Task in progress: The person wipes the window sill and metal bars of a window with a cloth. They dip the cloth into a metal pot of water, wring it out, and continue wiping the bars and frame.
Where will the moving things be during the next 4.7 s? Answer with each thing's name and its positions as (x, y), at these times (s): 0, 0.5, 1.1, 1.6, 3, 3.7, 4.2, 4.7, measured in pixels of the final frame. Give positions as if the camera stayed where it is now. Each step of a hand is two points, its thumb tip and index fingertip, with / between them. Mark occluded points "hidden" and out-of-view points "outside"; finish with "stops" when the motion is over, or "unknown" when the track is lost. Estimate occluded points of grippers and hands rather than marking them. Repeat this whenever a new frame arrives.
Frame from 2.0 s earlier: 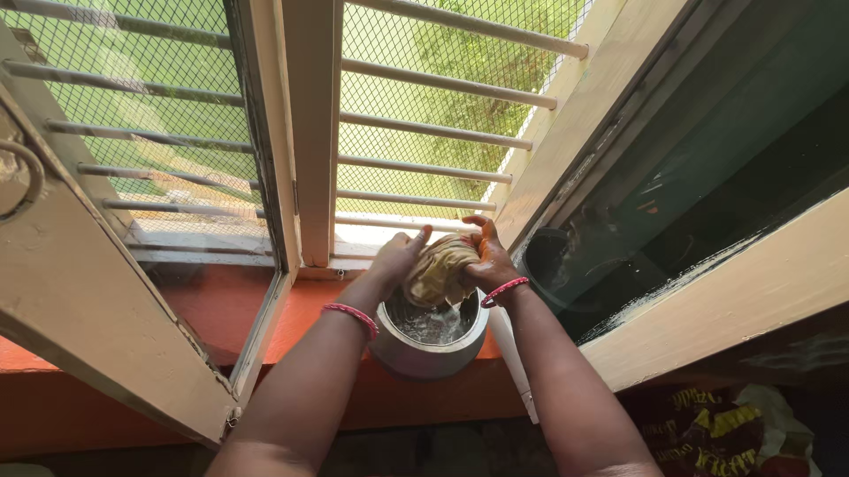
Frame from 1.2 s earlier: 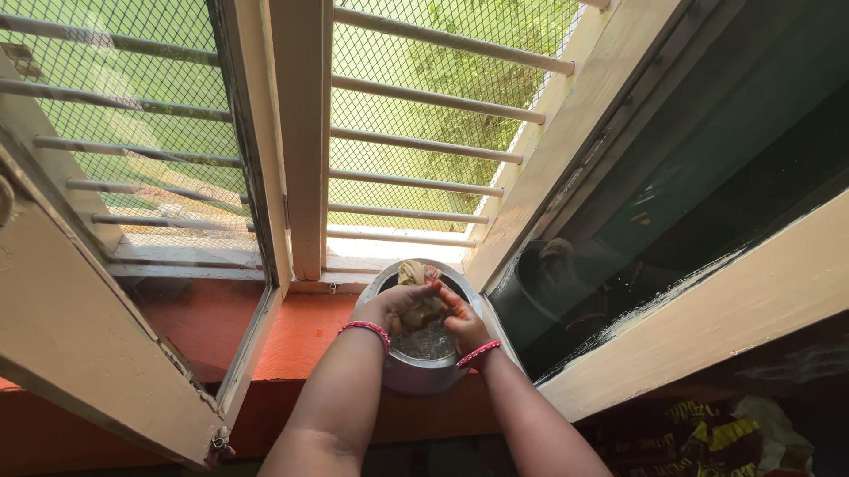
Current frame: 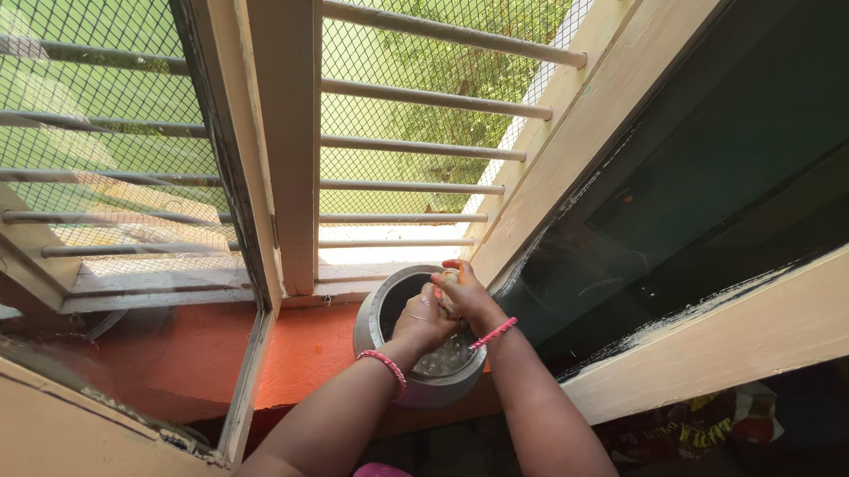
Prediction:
yellow cloth: (448, 290) (461, 294) (443, 291) (436, 292) (471, 276) (418, 316) (400, 461) outside
left hand: (460, 317)/(445, 301) (458, 287)/(471, 305) (455, 300)/(445, 298) (445, 299)/(437, 303) (481, 301)/(458, 266) (442, 325)/(427, 306) outside/(377, 453) outside
right hand: (442, 274)/(445, 266) (484, 258)/(445, 227) (439, 269)/(428, 264) (453, 257)/(441, 258) (490, 256)/(477, 250) (466, 317)/(462, 300) outside/(363, 469) outside

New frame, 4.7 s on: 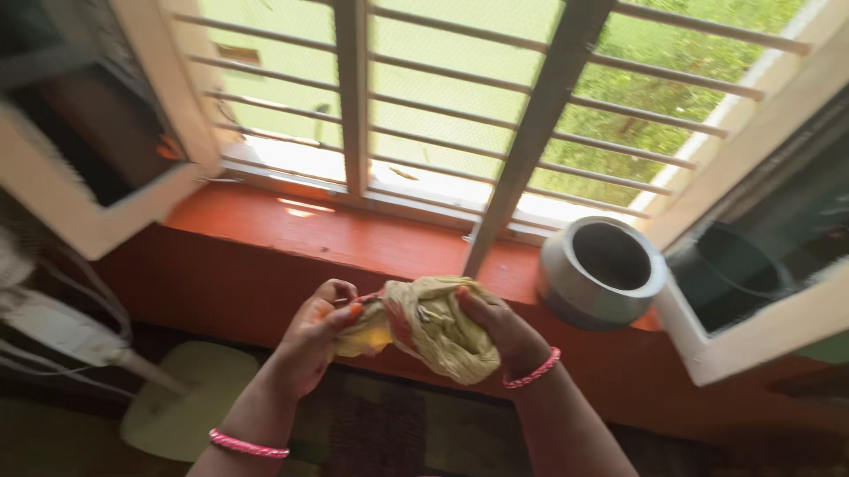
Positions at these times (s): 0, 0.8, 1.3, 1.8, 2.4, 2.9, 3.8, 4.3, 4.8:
yellow cloth: (431, 327) (278, 212) (256, 119) (291, 12) outside outside outside outside outside
left hand: (353, 307)/(355, 300) (248, 226)/(239, 207) (228, 49)/(239, 27) outside outside outside outside outside outside
right hand: (458, 286)/(417, 289) (304, 190)/(289, 170) (281, 117)/(287, 97) (301, 66)/(296, 69) outside (412, 10)/outside outside outside outside

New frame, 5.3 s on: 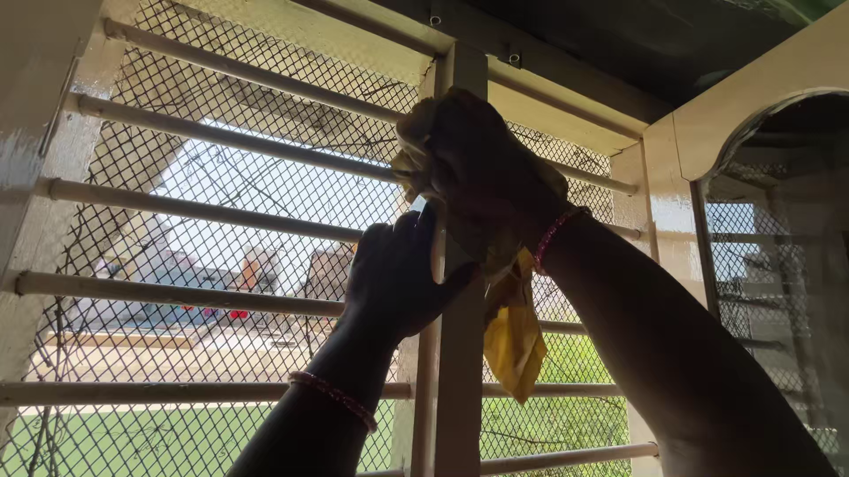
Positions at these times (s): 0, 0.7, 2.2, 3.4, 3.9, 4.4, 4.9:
yellow cloth: (491, 232) (488, 199) (463, 149) (482, 293) (473, 182) (476, 239) (486, 201)
left hand: (474, 279)/(431, 214) (458, 275)/(418, 208) (462, 280)/(412, 199) (465, 290)/(392, 188) (467, 285)/(397, 188) (466, 288)/(405, 198) (457, 286)/(403, 204)
right hand: (417, 173)/(408, 148) (434, 118)/(420, 82) (423, 87)/(428, 74) (448, 241)/(424, 211) (416, 101)/(424, 80) (435, 164)/(432, 132) (436, 94)/(469, 68)

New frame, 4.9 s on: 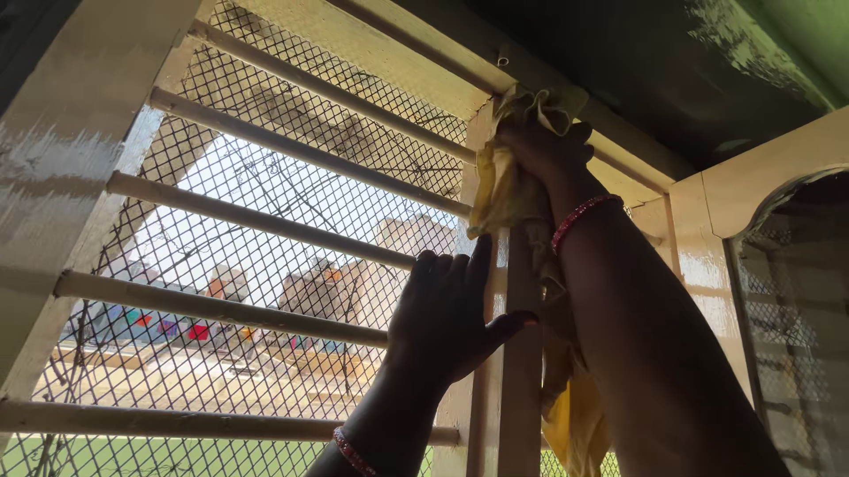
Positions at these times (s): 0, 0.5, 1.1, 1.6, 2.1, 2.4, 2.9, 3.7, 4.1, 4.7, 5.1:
yellow cloth: (533, 238) (550, 263) (540, 288) (509, 411) (535, 403) outside (522, 424) (514, 452) outside (517, 356) (538, 387)
left hand: (533, 325)/(477, 235) (537, 322)/(477, 240) (525, 332)/(476, 254) (429, 286)/(394, 267) (407, 283)/(395, 250) (409, 295)/(393, 249) (422, 303)/(401, 238) (398, 383)/(388, 330) (383, 366)/(381, 330) (388, 388)/(383, 332) (390, 383)/(385, 333)
right hand: (497, 129)/(527, 109) (503, 149)/(507, 146) (492, 206)/(510, 182) (465, 312)/(472, 284) (475, 322)/(476, 253) outside (477, 370)/(477, 335) (482, 401)/(474, 330) outside (477, 215)/(478, 209) (432, 323)/(460, 248)

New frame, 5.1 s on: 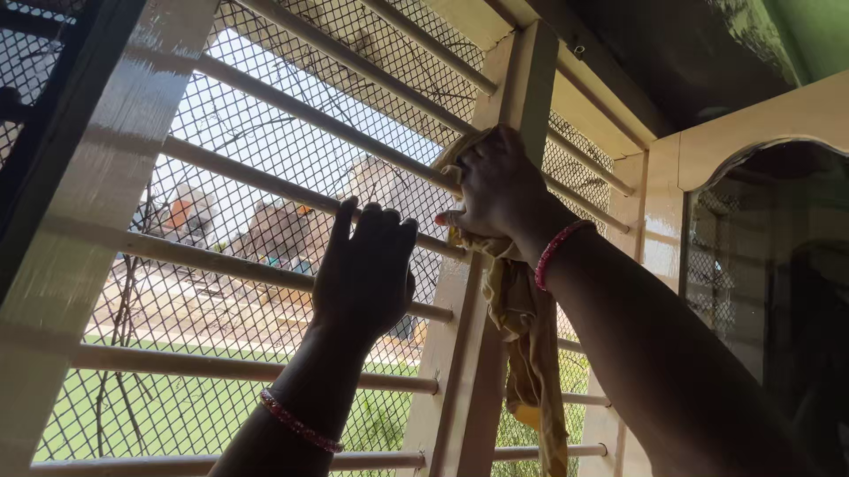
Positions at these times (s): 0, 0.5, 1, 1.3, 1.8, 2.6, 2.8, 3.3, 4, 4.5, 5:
yellow cloth: (515, 285) (503, 298) (509, 298) (522, 236) (509, 247) (506, 240) (497, 244) (521, 198) (527, 196) (509, 207) (501, 214)
left hand: (403, 265)/(403, 226) (403, 266)/(400, 235) (423, 259)/(397, 236) (452, 148)/(454, 109) (429, 130)/(422, 100) (435, 140)/(425, 92) (428, 135)/(425, 94) (423, 130)/(414, 108) (428, 129)/(420, 108) (425, 135)/(419, 106) (426, 141)/(423, 105)
right hand: (437, 228)/(466, 169) (451, 250)/(450, 166) (462, 227)/(458, 169) (484, 161)/(486, 125) (472, 188)/(471, 125) (446, 151)/(459, 123) (451, 163)/(464, 125) (482, 89)/(482, 81) (495, 83)/(494, 78) (494, 111)/(487, 89) (493, 90)/(492, 73)

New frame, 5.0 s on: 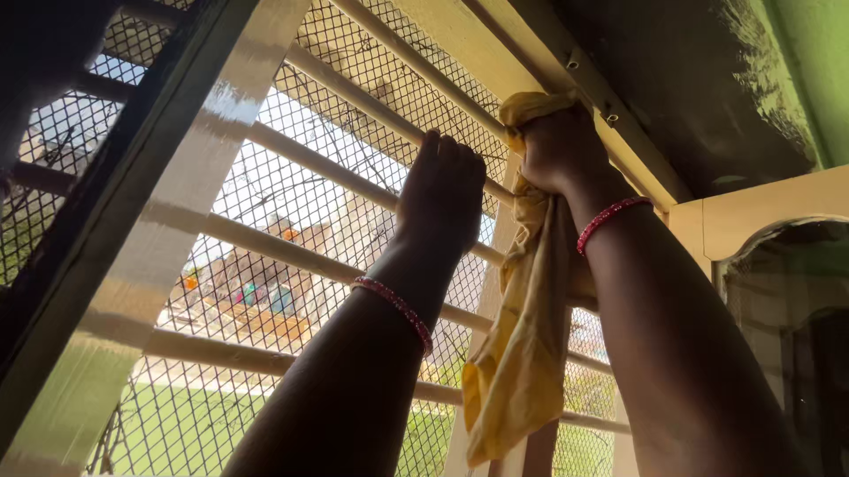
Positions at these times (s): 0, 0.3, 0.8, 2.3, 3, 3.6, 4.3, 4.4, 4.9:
yellow cloth: (531, 278) (528, 337) (522, 365) outside outside outside outside outside outside
left hand: (463, 205)/(461, 167) (469, 191)/(458, 163) (468, 203)/(469, 161) (404, 310)/(399, 304) (408, 313)/(397, 288) (405, 463)/(419, 395) outside outside outside
right hand: (526, 152)/(524, 134) (513, 230)/(516, 189) (501, 274)/(492, 237) (439, 439)/(452, 375) (467, 432)/(467, 388) outside/(444, 466) outside/(440, 449) outside/(439, 445) outside

